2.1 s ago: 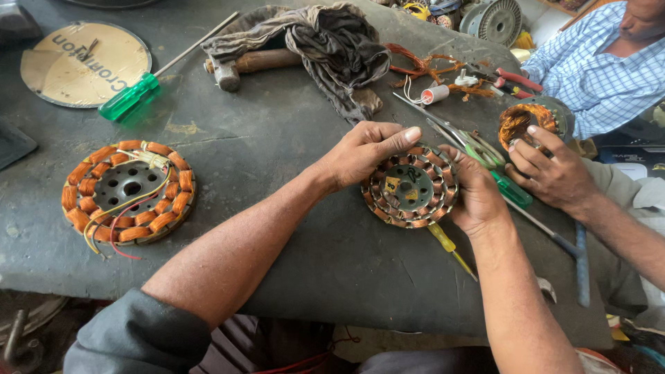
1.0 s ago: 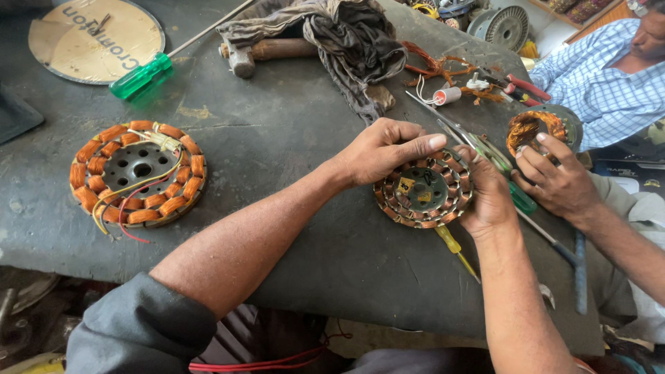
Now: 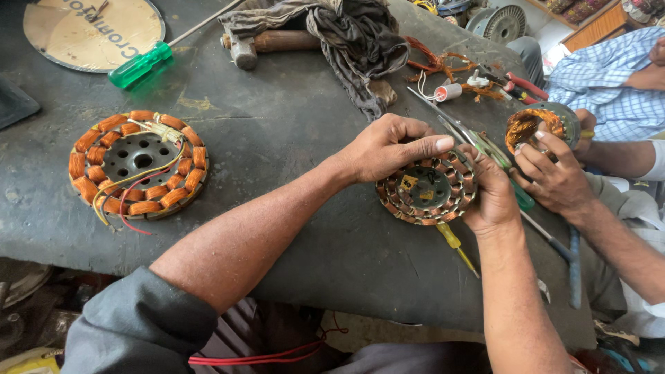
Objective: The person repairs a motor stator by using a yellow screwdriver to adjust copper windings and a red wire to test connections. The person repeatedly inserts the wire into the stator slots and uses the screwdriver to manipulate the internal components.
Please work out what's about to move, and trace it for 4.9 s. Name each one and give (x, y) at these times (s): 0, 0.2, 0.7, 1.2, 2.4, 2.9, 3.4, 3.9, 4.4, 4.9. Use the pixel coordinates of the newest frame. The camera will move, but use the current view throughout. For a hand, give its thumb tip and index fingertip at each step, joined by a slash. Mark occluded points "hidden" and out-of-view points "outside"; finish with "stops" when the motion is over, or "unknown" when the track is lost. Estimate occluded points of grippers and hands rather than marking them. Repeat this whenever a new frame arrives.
fan stator with dark copper windings and yellow stickers: (425, 186) (426, 187) (425, 186) (422, 181) (405, 171) (407, 170) (407, 172) (397, 165) stops
yellow screwdriver: (456, 246) (456, 246) (456, 246) (456, 246) (462, 261) (443, 222) (453, 195) (464, 164) (450, 178) (445, 174)
left hand: (447, 145)/(447, 154) (448, 145)/(447, 155) (446, 144)/(439, 161) (445, 137)/(441, 158) (414, 143)/(415, 135) (413, 128)/(412, 129) (415, 131)/(415, 130) (405, 125)/(403, 124) stops
right hand: (477, 153)/(460, 150) (471, 153)/(455, 149) (472, 150)/(461, 149) (468, 146)/(463, 145) (436, 197)/(447, 188) (467, 195)/(469, 180) (517, 172)/(502, 159) (512, 171)/(527, 142) (461, 195)/(499, 189) (452, 187)/(490, 180)

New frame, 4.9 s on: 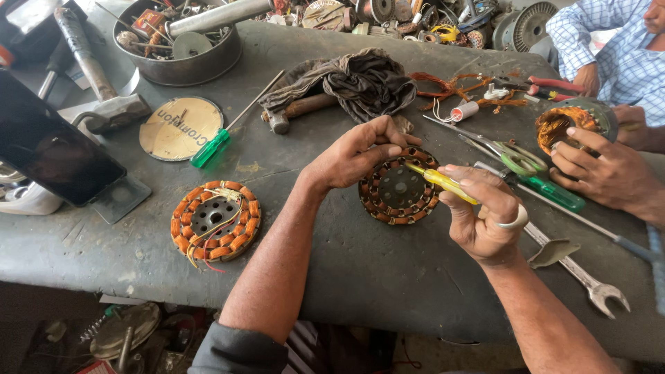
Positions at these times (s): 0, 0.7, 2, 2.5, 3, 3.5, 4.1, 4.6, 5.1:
fan stator with dark copper windings and yellow stickers: (400, 186) (399, 187) (403, 190) (422, 201) (430, 196) (424, 178) stops
yellow screwdriver: (444, 183) (442, 183) (452, 179) (467, 160) (484, 156) (494, 164) (467, 177) (460, 179) (461, 177)
left hand: (400, 149)/(401, 148) (400, 148)/(401, 147) (403, 150)/(419, 143) (426, 179)/(427, 160) (434, 168)/(435, 159) (415, 139)/(418, 142) stops
right hand: (442, 194)/(468, 181) (440, 193)/(469, 181) (441, 177)/(450, 171) (487, 149)/(471, 148) (511, 142)/(502, 136) (496, 164)/(551, 144) (451, 178)/(488, 169) (445, 179)/(479, 173) (447, 177)/(480, 170)

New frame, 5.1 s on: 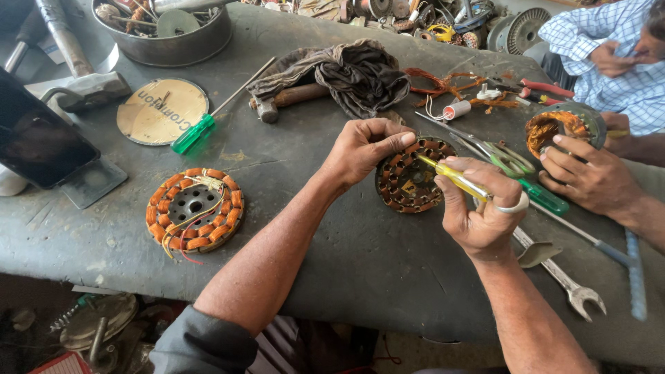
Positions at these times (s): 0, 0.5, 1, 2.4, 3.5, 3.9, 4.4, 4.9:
yellow screwdriver: (454, 178) (458, 173) (470, 166) (465, 171) (474, 171) (483, 170) stops
right hand: (439, 177)/(472, 171) (444, 173)/(479, 165) (461, 167)/(499, 153) (451, 170)/(485, 161) (465, 173)/(502, 160) (475, 169)/(515, 162) stops

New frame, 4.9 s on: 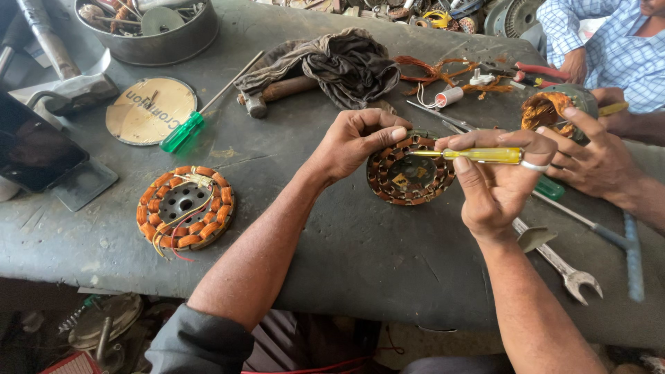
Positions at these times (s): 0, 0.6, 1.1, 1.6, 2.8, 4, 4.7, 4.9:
fan stator with dark copper windings and yellow stickers: (410, 168) (412, 169) (413, 170) (413, 169) (409, 168) (409, 167) (417, 211) (416, 227)
yellow screwdriver: (468, 155) (467, 150) (472, 145) (464, 151) hidden (466, 193) stops
left hand: (402, 133)/(407, 128) (403, 134)/(407, 129) (409, 140)/(412, 133) (411, 142)/(414, 135) (399, 132)/(407, 129) (394, 135)/(401, 130) (383, 196)/(378, 199) (372, 223)/(364, 216)
right hand: (461, 154)/(501, 143) (463, 152)/(505, 130) (473, 148)/(512, 118) (476, 148)/(497, 119) (427, 165)/(427, 160) (450, 157)/(461, 135) (431, 197)/(420, 172) (409, 204)/(389, 182)

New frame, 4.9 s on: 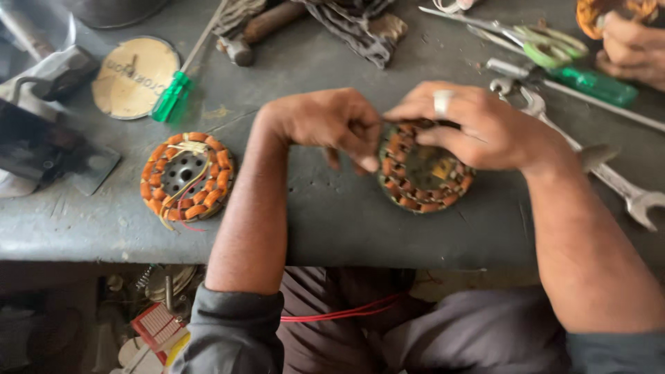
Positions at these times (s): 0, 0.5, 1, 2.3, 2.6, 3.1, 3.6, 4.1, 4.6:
fan stator with dark copper windings and yellow stickers: (426, 166) (410, 160) (403, 164) (450, 179) (451, 178) (444, 179) stops
left hand: (376, 168)/(369, 160) (353, 78)/(354, 70) (336, 45)/(325, 41) (418, 224)/(510, 116) (462, 224)/(485, 95) (364, 34)/(336, 27) (374, 44)/(356, 25) (375, 46)/(359, 28) (401, 160)/(410, 141)
right hand: (419, 140)/(391, 117) (412, 131)/(395, 74) (424, 216)/(383, 112) (486, 210)/(495, 208) (490, 205)/(497, 203) (472, 208)/(482, 205) (470, 208)/(476, 204) (484, 221)/(489, 208) (491, 244)/(507, 226)

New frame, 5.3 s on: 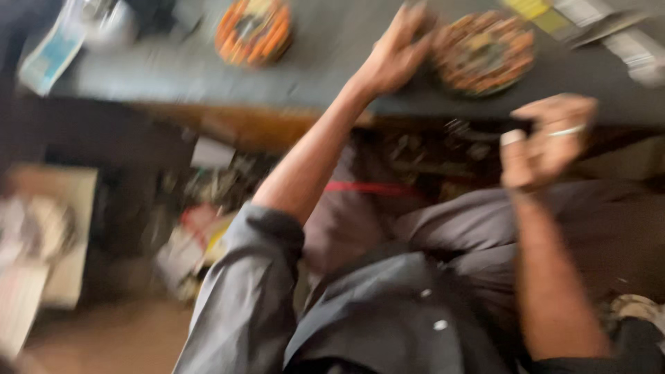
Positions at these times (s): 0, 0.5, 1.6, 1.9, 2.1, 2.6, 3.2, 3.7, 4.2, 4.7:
red test wire: (369, 188) (334, 208) (431, 195) (451, 193) (439, 193) (470, 185) (470, 169) (469, 169) (469, 173) (465, 173)
left hand: (440, 30)/(434, 2) (294, 206)/(301, 198) (417, 246)/(427, 249) (404, 214)/(413, 167) (415, 173)/(435, 158) (351, 49)/(357, 31) (374, 70)/(378, 55) (378, 71)/(382, 50) (379, 77)/(382, 55) (372, 70)/(376, 52)
right hand: (513, 133)/(526, 118) (343, 215)/(349, 203) (418, 194)/(390, 200) (444, 195)/(425, 218) (437, 209)/(417, 186) (636, 114)/(642, 84) (595, 112)/(588, 90) (577, 110)/(586, 98) (578, 107)/(581, 98) (568, 106)/(573, 91)

